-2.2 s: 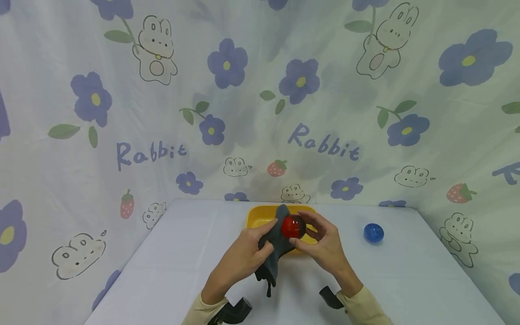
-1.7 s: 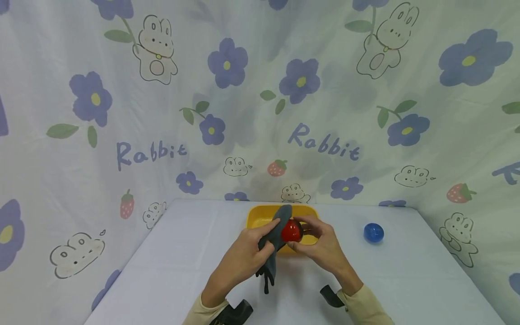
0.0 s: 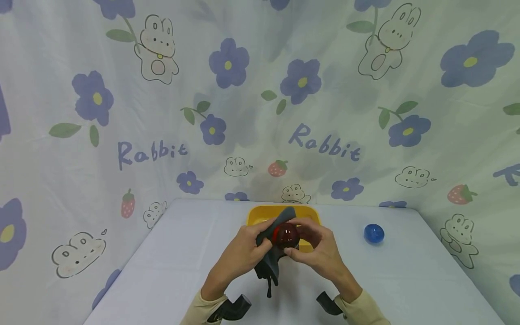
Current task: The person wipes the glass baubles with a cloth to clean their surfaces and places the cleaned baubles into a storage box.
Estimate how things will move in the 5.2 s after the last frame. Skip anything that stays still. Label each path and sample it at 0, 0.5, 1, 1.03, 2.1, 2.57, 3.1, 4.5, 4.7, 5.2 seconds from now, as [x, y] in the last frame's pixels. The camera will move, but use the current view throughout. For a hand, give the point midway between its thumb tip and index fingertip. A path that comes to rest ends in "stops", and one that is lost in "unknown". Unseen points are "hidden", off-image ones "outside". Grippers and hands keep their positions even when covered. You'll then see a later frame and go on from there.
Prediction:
red glass ball: [286, 236] [292, 228] [295, 227] [295, 227] [285, 241] [283, 243] [284, 238] [291, 234] [288, 237] [284, 242]
right hand: [279, 239] [286, 231] [288, 228] [287, 228] [275, 243] [274, 245] [277, 240] [280, 236] [278, 240] [276, 243]

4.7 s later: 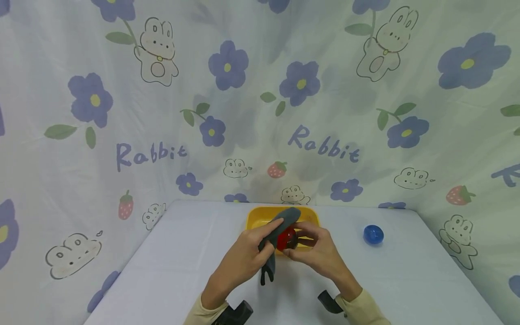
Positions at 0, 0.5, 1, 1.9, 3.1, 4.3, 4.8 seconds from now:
dark gray cleaning cloth: [272, 239] [268, 240] [272, 248] [274, 244] [270, 242] [271, 254] [268, 257]
left hand: [269, 233] [267, 232] [264, 231] [267, 235] [271, 236] [264, 234] [252, 232]
right hand: [277, 241] [275, 244] [279, 236] [285, 231] [274, 244] [281, 242] [284, 237]

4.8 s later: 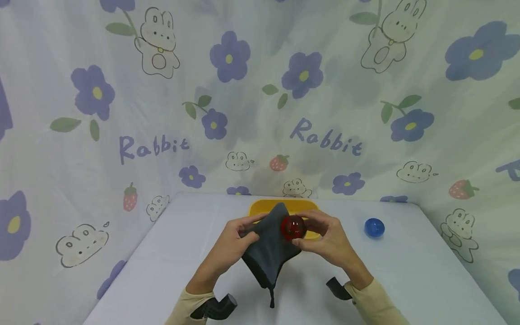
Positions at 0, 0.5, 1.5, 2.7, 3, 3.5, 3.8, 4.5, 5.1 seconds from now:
red glass ball: [293, 228] [296, 221] [292, 203] [275, 212] [274, 218] stops
dark gray cleaning cloth: [269, 250] [262, 259] [240, 279] [244, 283] stops
left hand: [254, 226] [239, 239] [212, 262] [216, 267] stops
right hand: [286, 231] [289, 223] [283, 204] [267, 212] [265, 217] [266, 220] [266, 219] [308, 198] [361, 203]

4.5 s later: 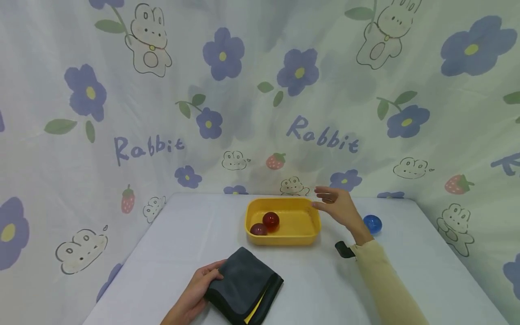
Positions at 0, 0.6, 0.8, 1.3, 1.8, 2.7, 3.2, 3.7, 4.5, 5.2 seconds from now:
blue glass ball: [373, 224] [373, 224] [373, 224] [373, 224] [371, 225] [367, 227] [354, 217] [332, 212] [292, 228] [294, 225]
dark gray cleaning cloth: [245, 285] [244, 285] [245, 286] [245, 286] [245, 286] [245, 286] [246, 286] [246, 285] [257, 255] [275, 231]
left hand: [217, 270] [217, 271] [216, 271] [217, 271] [217, 272] [217, 272] [219, 271] [221, 270] [236, 241] [268, 221]
right hand: [306, 197] [359, 201] [365, 202] [371, 211] [367, 226] [361, 228] [349, 218] [326, 213] [285, 231] [285, 227]

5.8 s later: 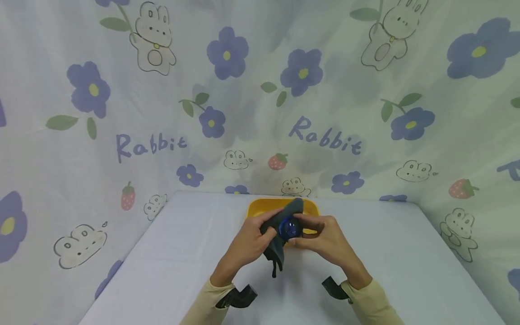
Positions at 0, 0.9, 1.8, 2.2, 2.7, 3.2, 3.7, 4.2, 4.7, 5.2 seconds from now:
blue glass ball: [290, 228] [297, 218] [299, 221] [298, 225] [292, 232] [289, 233] [292, 225] [298, 219] [300, 222] [298, 229]
right hand: [283, 231] [289, 221] [291, 222] [286, 227] [279, 235] [280, 235] [285, 227] [291, 220] [288, 225] [286, 232]

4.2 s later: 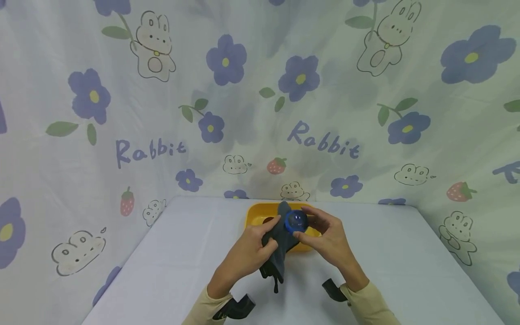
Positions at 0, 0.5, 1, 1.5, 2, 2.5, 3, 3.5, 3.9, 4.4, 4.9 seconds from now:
blue glass ball: [297, 222] [299, 225] [297, 232] [291, 238] [290, 233] [294, 225] [297, 222] [296, 227] [290, 236] [287, 238] [289, 233]
right hand: [290, 223] [287, 228] [285, 235] [278, 240] [282, 235] [286, 228] [288, 225] [285, 231] [277, 239] [278, 240] [280, 237]

